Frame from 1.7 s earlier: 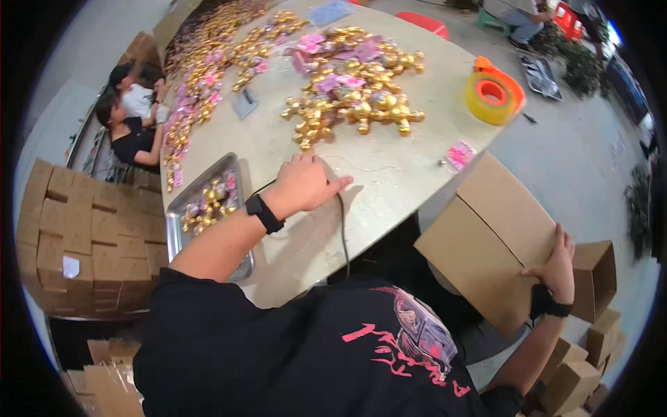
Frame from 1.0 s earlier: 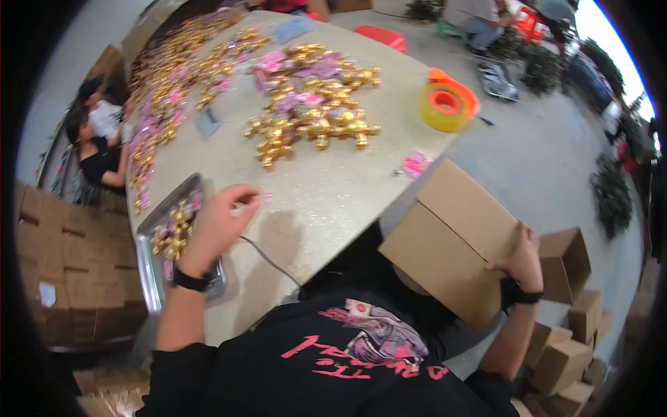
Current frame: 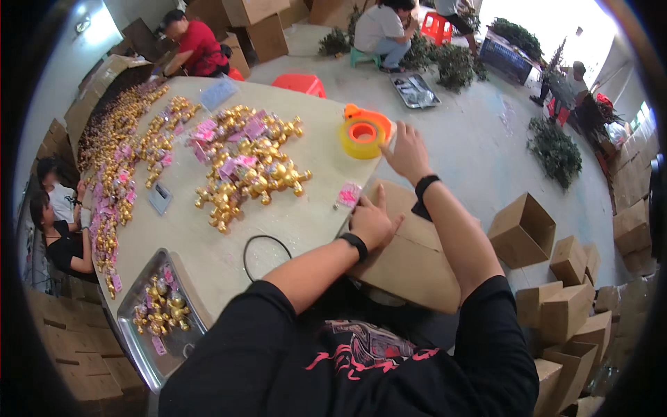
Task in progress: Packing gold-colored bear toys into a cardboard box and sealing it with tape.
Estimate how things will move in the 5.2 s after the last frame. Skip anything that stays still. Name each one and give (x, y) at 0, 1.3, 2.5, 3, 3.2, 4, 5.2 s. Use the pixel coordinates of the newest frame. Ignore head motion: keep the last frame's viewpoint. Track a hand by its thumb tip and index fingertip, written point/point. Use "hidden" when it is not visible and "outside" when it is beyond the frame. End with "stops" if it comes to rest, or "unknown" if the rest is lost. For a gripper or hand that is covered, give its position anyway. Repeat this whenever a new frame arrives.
brown cardboard box with closed flaps: (409, 248) (415, 247) (434, 260) (434, 260) (434, 260) (428, 258) (438, 261)
orange tape dispenser with yellow tape roll: (365, 133) (431, 173) (455, 246) (452, 249) (444, 249) (421, 238) (493, 301)
left hand: (398, 218)/(377, 186) (399, 218)/(376, 187) (416, 221)/(409, 222) (401, 211)/(402, 218) (385, 211)/(378, 212) (380, 205)/(364, 202) (400, 216)/(378, 228)
right hand: (377, 144)/(392, 123) (438, 178)/(431, 176) (457, 264)/(457, 228) (458, 268)/(450, 233) (454, 264)/(440, 236) (432, 250)/(422, 229) (495, 313)/(491, 293)

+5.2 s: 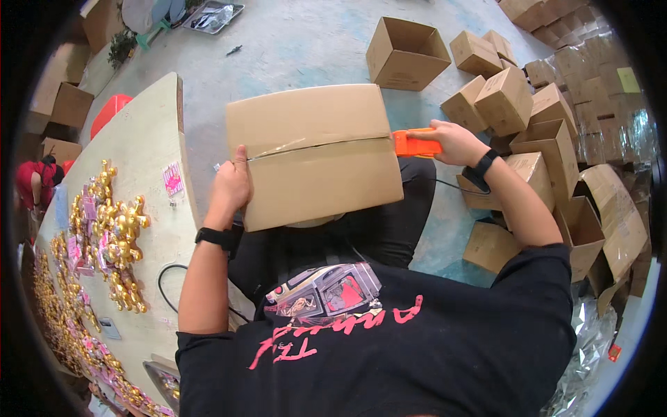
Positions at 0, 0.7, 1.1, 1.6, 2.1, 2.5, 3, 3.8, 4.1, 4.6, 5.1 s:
brown cardboard box with closed flaps: (316, 154) (299, 137) (276, 149) (289, 152) (282, 137) stops
orange tape dispenser with yellow tape roll: (417, 144) (392, 155) (338, 214) (343, 230) (322, 241) (349, 237) (343, 233) (417, 168) (408, 175) (404, 197) (347, 139)
left hand: (245, 146)/(244, 170) (244, 102)/(222, 122) (282, 88)/(241, 77) (335, 178)/(305, 119) (297, 223)/(327, 174) (295, 236)/(312, 219) (293, 235)/(309, 233) (237, 240)/(239, 246) (245, 235)/(245, 237) (253, 242)/(235, 220) (314, 209)/(287, 156)
right hand: (431, 151)/(409, 135) (376, 166)/(378, 159) (340, 223)/(331, 218) (361, 236)/(336, 233) (349, 244)/(316, 238) (374, 245)/(340, 231) (370, 244)/(335, 225) (444, 177)/(411, 166) (432, 181)/(401, 171) (416, 205)/(392, 186) (356, 162)/(356, 128)

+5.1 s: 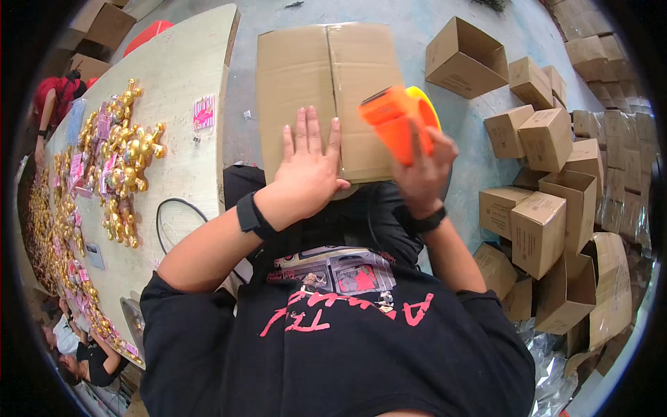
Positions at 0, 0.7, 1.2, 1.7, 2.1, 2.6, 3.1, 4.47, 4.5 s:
orange tape dispenser with yellow tape roll: (402, 123) (393, 126) (393, 128) (394, 126) (397, 126) (394, 126) (397, 127) (421, 28) (420, 28)
left hand: (345, 182)/(334, 120) (362, 175)/(358, 126) (289, 193)/(311, 130) (258, 184)/(296, 126) (281, 196)/(305, 126) (272, 186)/(307, 126) (295, 181)/(299, 128) (238, 31)/(237, 35) (235, 33)/(235, 37)
right hand: (402, 149)/(417, 116) (384, 150)/(388, 129) (385, 151)/(386, 130) (387, 152)/(386, 131) (390, 151)/(390, 131) (388, 151)/(387, 128) (398, 151)/(395, 127) (439, 36)/(414, 21) (434, 36)/(412, 22)

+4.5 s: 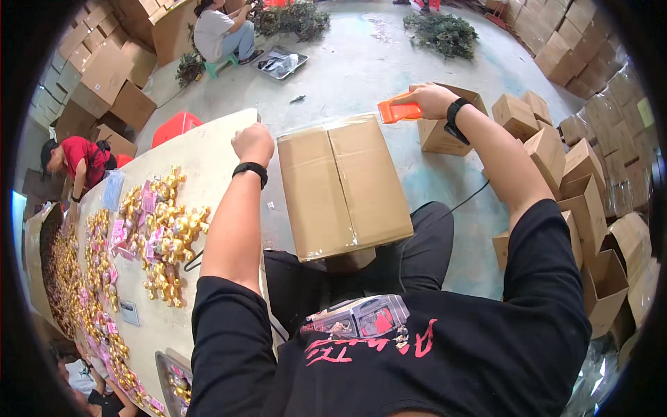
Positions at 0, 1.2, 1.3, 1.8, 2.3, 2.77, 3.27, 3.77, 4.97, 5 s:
brown cardboard box with closed flaps: (343, 188) (343, 188) (343, 188) (350, 186) (349, 191) (335, 195) (327, 179) (327, 191) stops
orange tape dispenser with yellow tape roll: (401, 108) (405, 125) (398, 121) (399, 115) (395, 104) (421, 227) (421, 241) (413, 235) stops
left hand: (259, 132)/(259, 135) (280, 131)/(270, 137) (275, 133)/(263, 140) (289, 127)/(283, 143) (372, 140)/(359, 111) (359, 125)/(344, 121) (334, 111)/(316, 114) (296, 127)/(273, 137) (297, 134)/(269, 139) (297, 135)/(269, 139)
right hand: (413, 112)/(394, 104) (417, 119)/(391, 111) (410, 114)/(384, 109) (401, 105)/(387, 104) (382, 110)/(382, 107) (432, 233)/(426, 215) (434, 239)/(432, 240) (423, 228)/(423, 232) stops

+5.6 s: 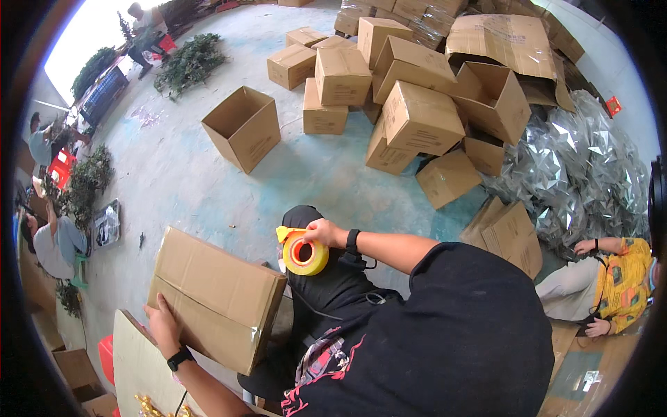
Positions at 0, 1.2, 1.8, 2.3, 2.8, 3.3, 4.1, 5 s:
orange tape dispenser with yellow tape roll: (303, 251) (303, 251) (306, 251) (311, 249) (313, 244) (319, 242) (255, 343) outside
left hand: (159, 293)/(143, 304) (161, 297)/(149, 310) (163, 294)/(148, 311) (140, 319)/(116, 298) (103, 330)/(84, 294) outside/(95, 398) (257, 356)/(243, 355) outside
right hand: (302, 240)/(307, 240) (302, 239)/(307, 240) (303, 239)/(309, 240) (311, 239)/(316, 239) (312, 235)/(317, 234) (320, 231)/(318, 231) (262, 327)/(237, 322) (238, 300)/(234, 313)

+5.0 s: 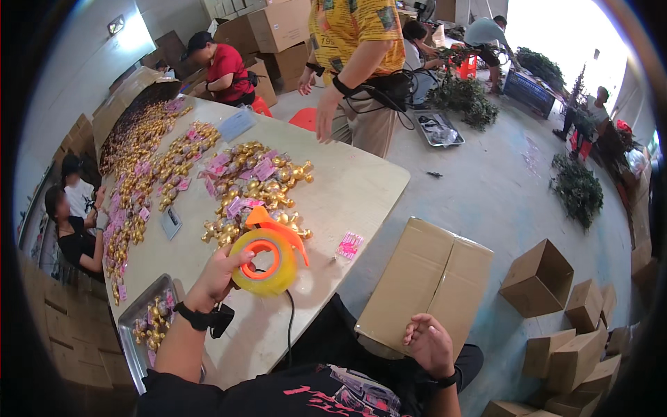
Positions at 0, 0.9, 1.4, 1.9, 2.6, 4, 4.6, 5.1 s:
brown cardboard box with closed flaps: (427, 290) (427, 290) (427, 290) (427, 290) (427, 290) (517, 401) outside outside
orange tape dispenser with yellow tape roll: (267, 257) (310, 214) (364, 177) (367, 181) stops
left hand: (250, 252)/(255, 251) (296, 206)/(299, 211) (358, 173)/(354, 181) (358, 181)/(344, 185) (430, 230)/(419, 212) (522, 403)/(550, 394) (431, 340)/(435, 328) (385, 322)/(389, 314)
right hand: (432, 327)/(416, 319) (432, 324)/(414, 316) (432, 322)/(413, 315) (426, 321)/(408, 317) (425, 319)/(407, 314) outside outside unknown

